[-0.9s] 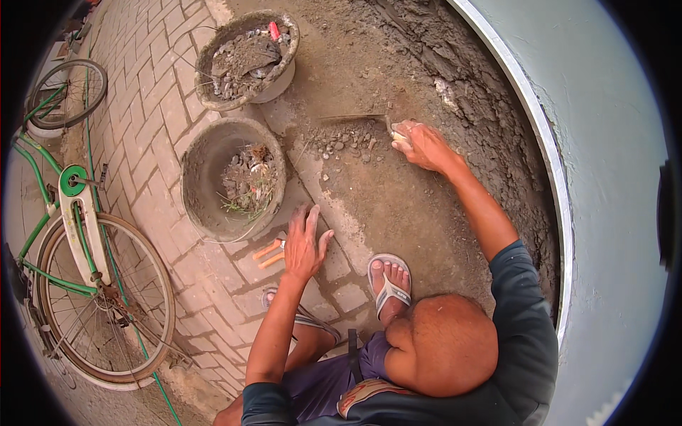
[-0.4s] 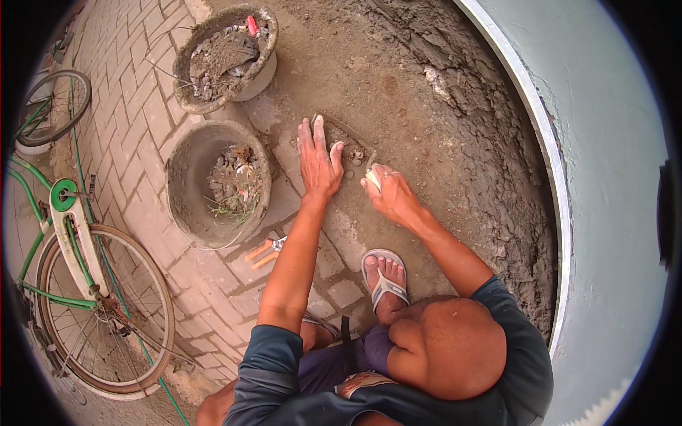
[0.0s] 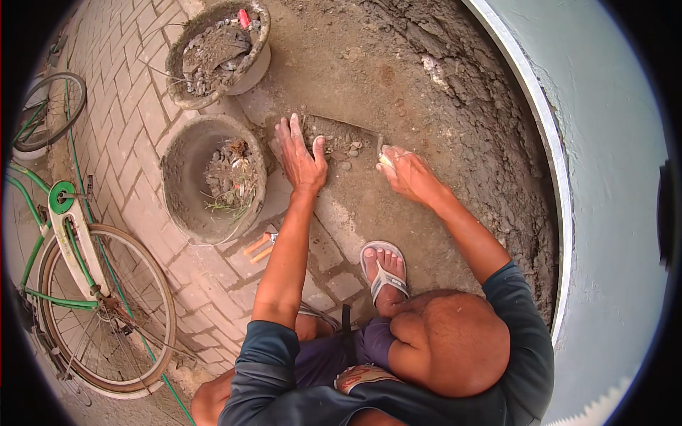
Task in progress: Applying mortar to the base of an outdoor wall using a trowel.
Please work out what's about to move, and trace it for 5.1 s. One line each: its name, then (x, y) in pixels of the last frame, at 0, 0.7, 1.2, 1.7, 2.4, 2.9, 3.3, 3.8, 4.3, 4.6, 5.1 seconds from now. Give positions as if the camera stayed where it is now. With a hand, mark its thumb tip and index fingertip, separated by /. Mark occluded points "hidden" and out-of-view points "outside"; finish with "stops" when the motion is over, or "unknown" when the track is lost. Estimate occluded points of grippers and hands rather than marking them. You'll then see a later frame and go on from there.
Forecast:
wooden-handled trowel: (364, 131) (355, 155) (301, 122) (356, 145) (368, 190) (273, 153) (259, 53) (142, 34) (189, 14) hidden hidden
orange-handled pruning shears: (263, 244) (263, 244) (263, 244) (263, 244) (263, 244) (269, 245) (273, 246) (185, 234) (87, 263) (54, 344) hidden
grey bucket partly filled with debris and weeds: (213, 179) (213, 179) (213, 179) (213, 179) (213, 179) (213, 179) (213, 179) (213, 178) (106, 210) (47, 279) hidden
grey bucket full of rubble with a red scrap: (218, 55) (218, 55) (218, 55) (218, 55) (218, 55) (218, 55) (218, 55) (220, 63) (238, 65) (199, 22) hidden
left hand: (320, 132)/(291, 113) (334, 112)/(310, 96) (186, 201)/(150, 200) (337, 165)/(304, 143) (355, 147)/(327, 123) (271, 252)/(263, 236) (269, 256)/(266, 238) (195, 237)/(204, 239) (98, 247)/(106, 252) (58, 330)/(73, 331) unknown
right hand: (383, 161)/(386, 145) (347, 169)/(356, 182) (323, 164)/(334, 153) (382, 160)/(386, 149) (364, 207)/(372, 216) (298, 207)/(307, 188) (269, 105)/(280, 91) (139, 55)/(149, 55) (173, 31)/(200, 29) unknown

